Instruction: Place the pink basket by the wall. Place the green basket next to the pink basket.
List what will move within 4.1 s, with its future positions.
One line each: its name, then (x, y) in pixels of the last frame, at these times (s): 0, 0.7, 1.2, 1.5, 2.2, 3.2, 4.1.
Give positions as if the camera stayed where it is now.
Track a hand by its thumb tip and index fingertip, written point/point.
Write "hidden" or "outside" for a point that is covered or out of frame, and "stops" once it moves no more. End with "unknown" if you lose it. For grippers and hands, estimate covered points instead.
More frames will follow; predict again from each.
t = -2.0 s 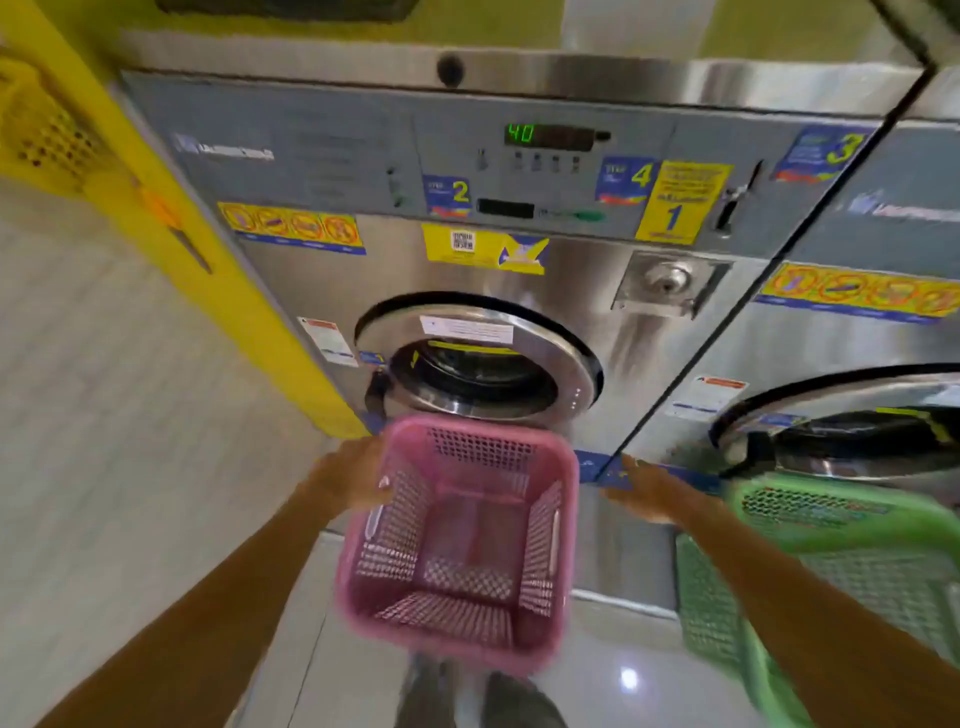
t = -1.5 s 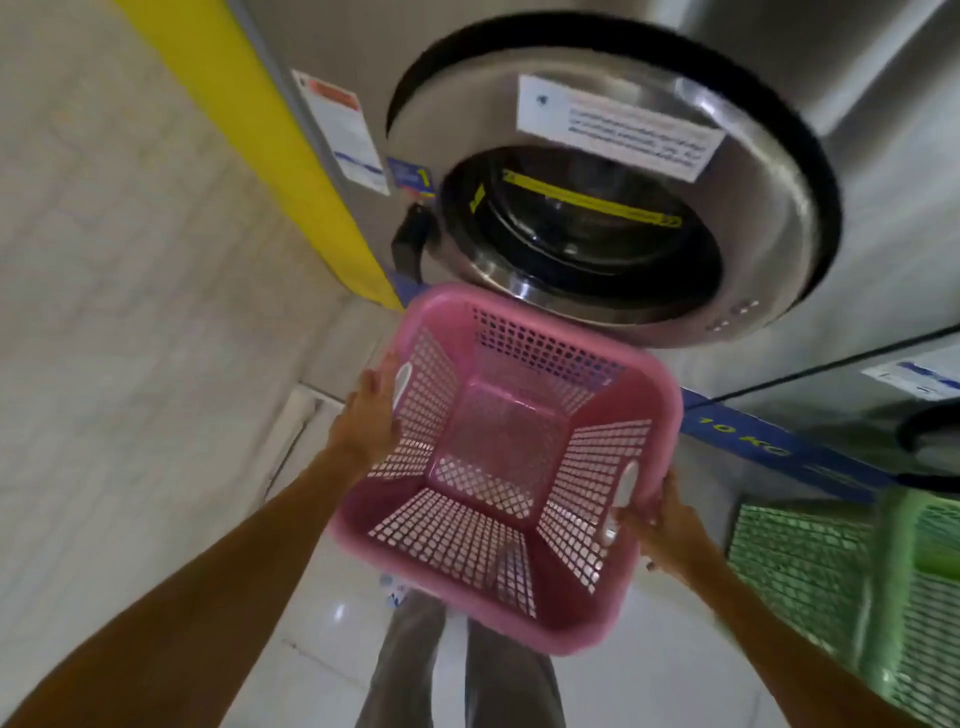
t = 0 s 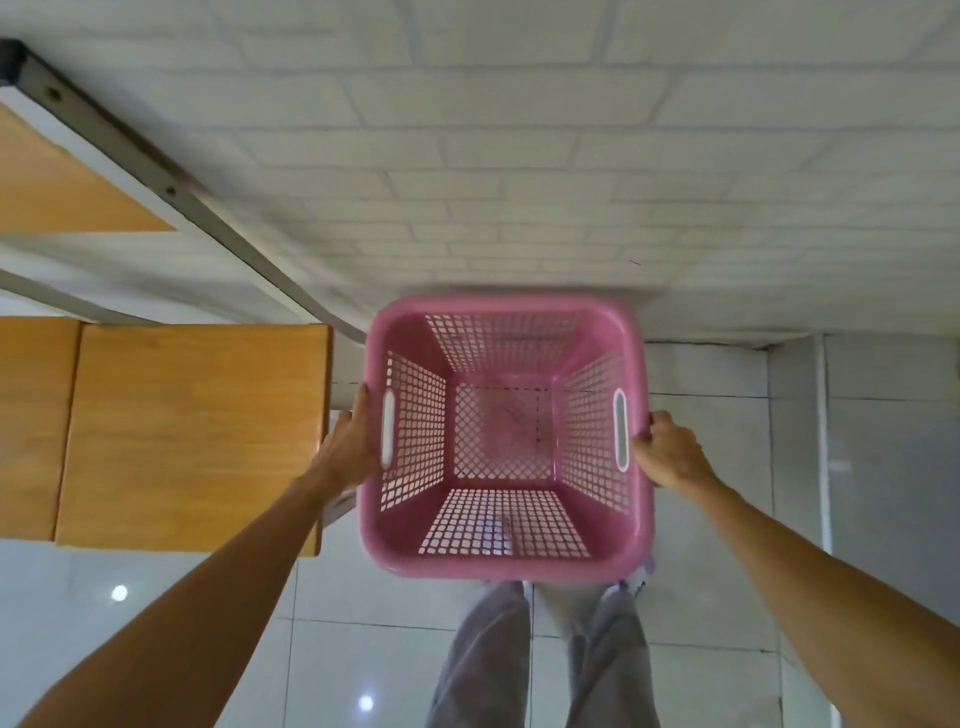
pink plastic laundry basket: (506, 435) (490, 417) stops
left hand: (388, 459)/(370, 388) (432, 461)/(396, 360) outside unknown
right hand: (638, 438)/(645, 432) (698, 479)/(739, 448) outside unknown

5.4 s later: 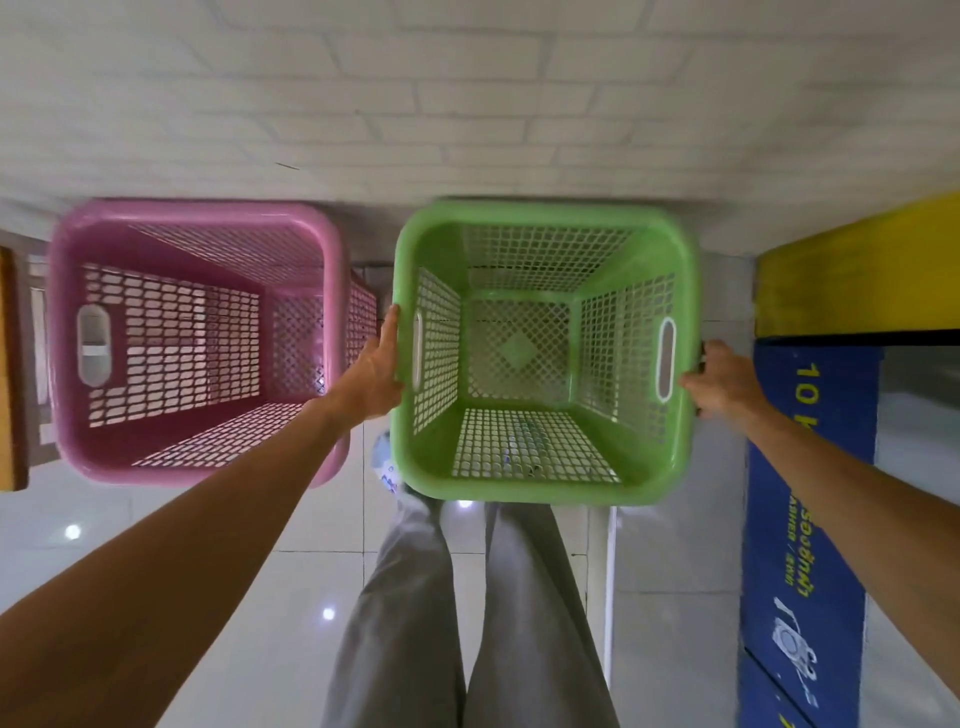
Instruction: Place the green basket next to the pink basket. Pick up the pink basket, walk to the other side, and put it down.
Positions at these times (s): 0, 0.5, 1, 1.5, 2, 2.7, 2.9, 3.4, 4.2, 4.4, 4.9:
pink plastic laundry basket: (218, 339) (218, 339) (218, 339) (218, 339) (209, 349) outside outside outside hidden hidden hidden
left hand: (402, 393)/(391, 302) (406, 389)/(397, 303) (224, 366)/(188, 300) (44, 360)/outside (37, 338)/outside unknown
right hand: (687, 382)/(693, 362) (682, 372)/(694, 348) (487, 327)/(535, 283) (291, 348)/(339, 309) (302, 342)/(319, 292) unknown

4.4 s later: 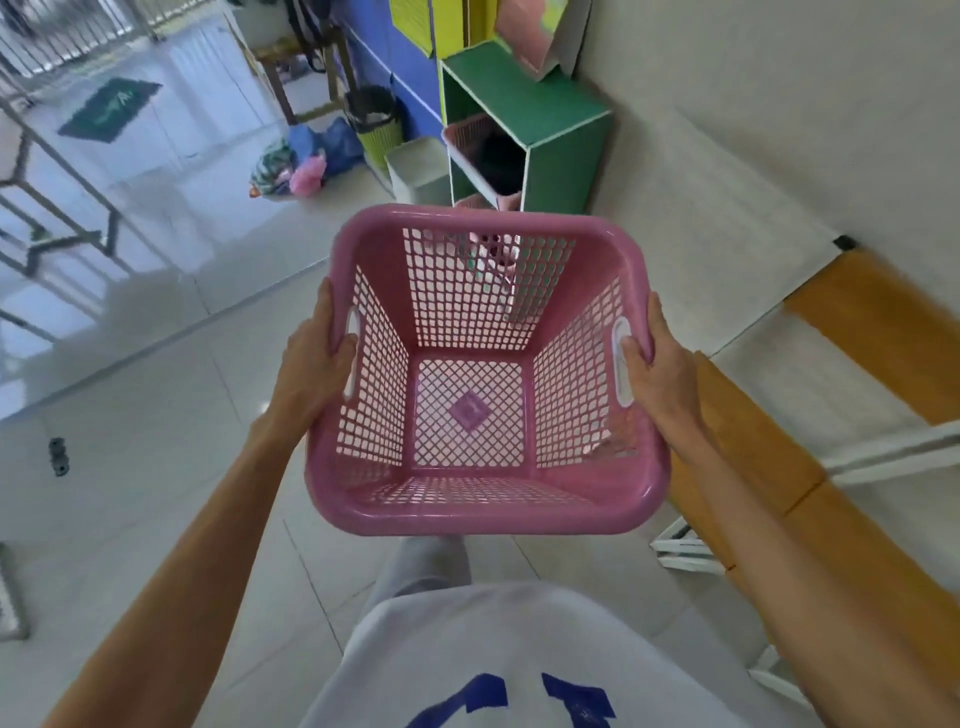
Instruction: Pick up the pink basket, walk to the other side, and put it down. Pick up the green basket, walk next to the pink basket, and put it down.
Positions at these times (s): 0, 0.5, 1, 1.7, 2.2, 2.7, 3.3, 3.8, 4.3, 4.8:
pink plastic laundry basket: (485, 374) (536, 256) (581, 278) (588, 308) (597, 317) stops
left hand: (352, 335)/(325, 276) (476, 173)/(485, 125) (531, 224)/(553, 193) (543, 270)/(569, 246) (561, 260)/(578, 237) (625, 210)/(647, 189) (803, 390)/(864, 370) outside outside outside
right hand: (631, 330)/(660, 293) (668, 294)/(718, 285) (654, 315)/(683, 317) (628, 350)/(656, 336) (632, 321)/(661, 328) (675, 293)/(703, 327) (848, 638)/(884, 720) outside outside outside

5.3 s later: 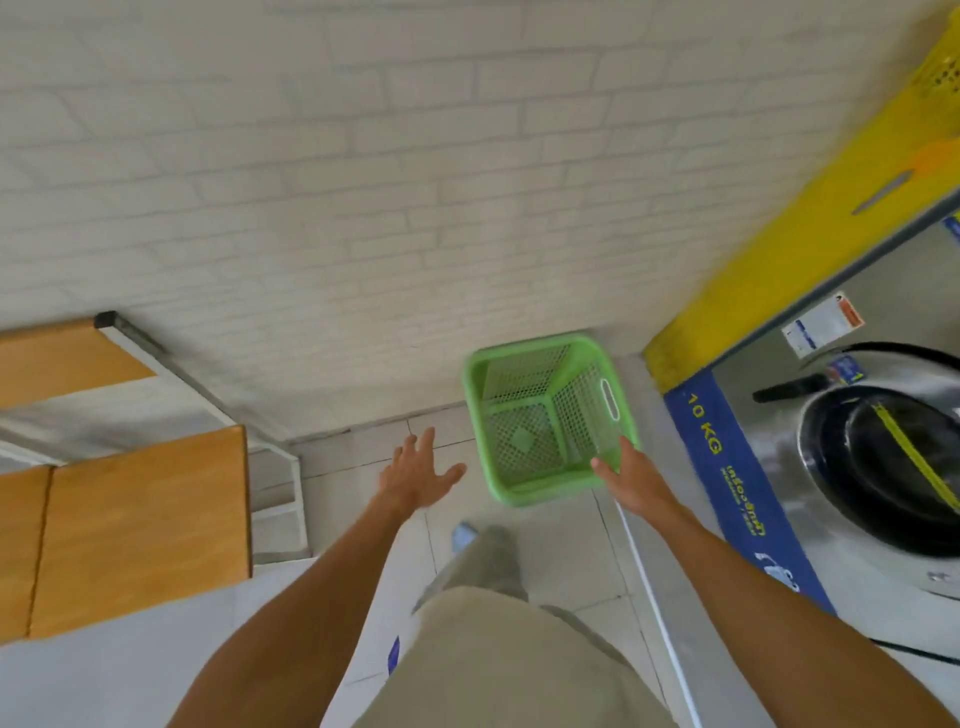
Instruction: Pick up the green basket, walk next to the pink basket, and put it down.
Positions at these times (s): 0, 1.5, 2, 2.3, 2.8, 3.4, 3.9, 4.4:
green plastic laundry basket: (546, 419) (476, 470) outside outside outside outside outside outside
left hand: (468, 464)/(432, 425) (401, 556)/(349, 541) outside outside outside unknown
right hand: (596, 458)/(624, 437) (525, 370)/(512, 339) (206, 658)/(148, 624) outside outside outside outside outside

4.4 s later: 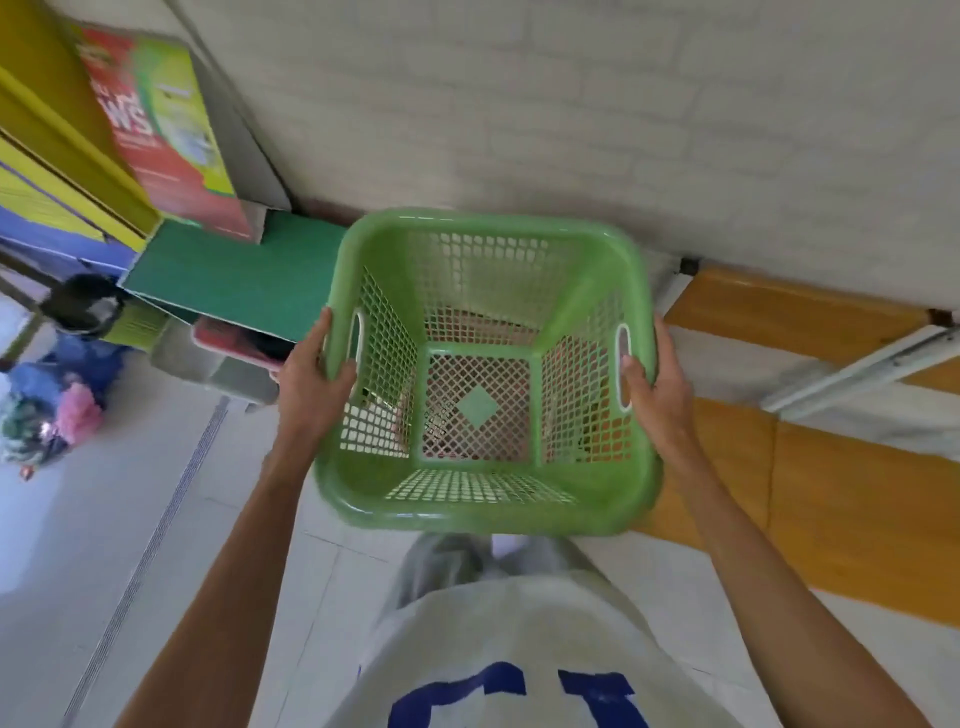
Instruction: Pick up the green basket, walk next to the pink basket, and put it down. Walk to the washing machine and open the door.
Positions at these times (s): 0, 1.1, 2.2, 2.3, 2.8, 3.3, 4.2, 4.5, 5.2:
green plastic laundry basket: (487, 375) (485, 387) (475, 397) (475, 397) (475, 397) hidden hidden hidden hidden
left hand: (353, 363)/(327, 306) (409, 393)/(407, 357) (546, 300)/(560, 251) (602, 320)/(620, 267) outside outside outside outside unknown
right hand: (628, 354)/(655, 313) (540, 415)/(568, 400) (723, 419)/(763, 425) (803, 469)/(847, 478) outside outside outside outside outside

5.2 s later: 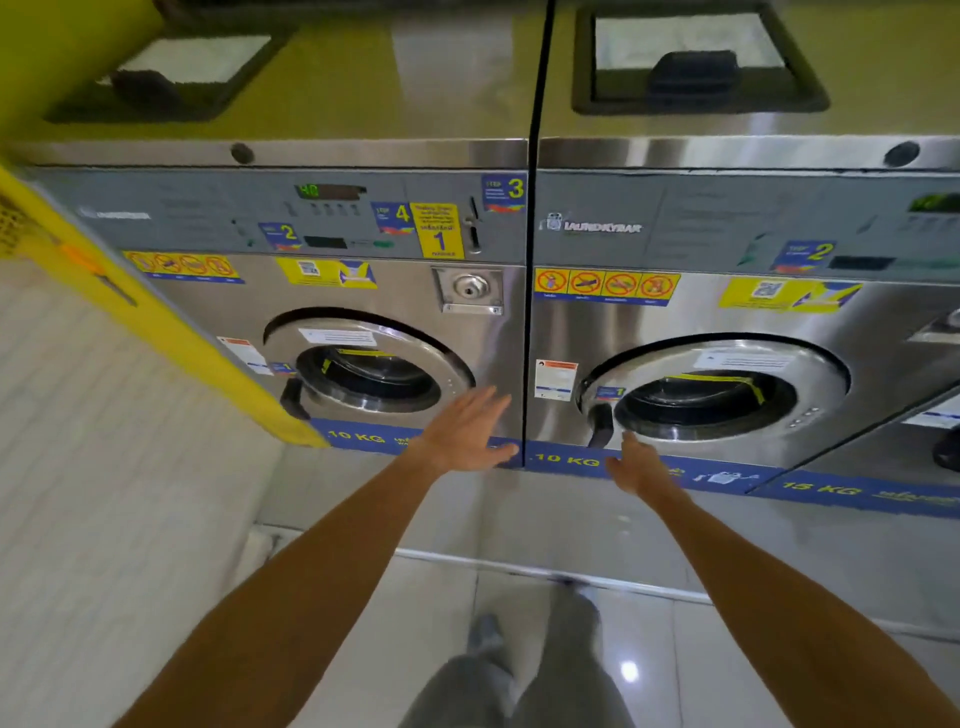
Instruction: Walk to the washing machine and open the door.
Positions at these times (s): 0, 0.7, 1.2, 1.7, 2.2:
round steel washing machine door: (710, 395) (717, 398) (714, 402) (731, 456) (806, 514)
left hand: (519, 439)/(506, 387) (557, 399)/(547, 348) (538, 395)/(535, 339) (533, 405)/(529, 344) (536, 463)/(520, 404)
right hand: (608, 453)/(625, 442) (598, 417)/(609, 418) (602, 429)/(610, 428) (674, 555)/(674, 551) (838, 673)/(839, 634)

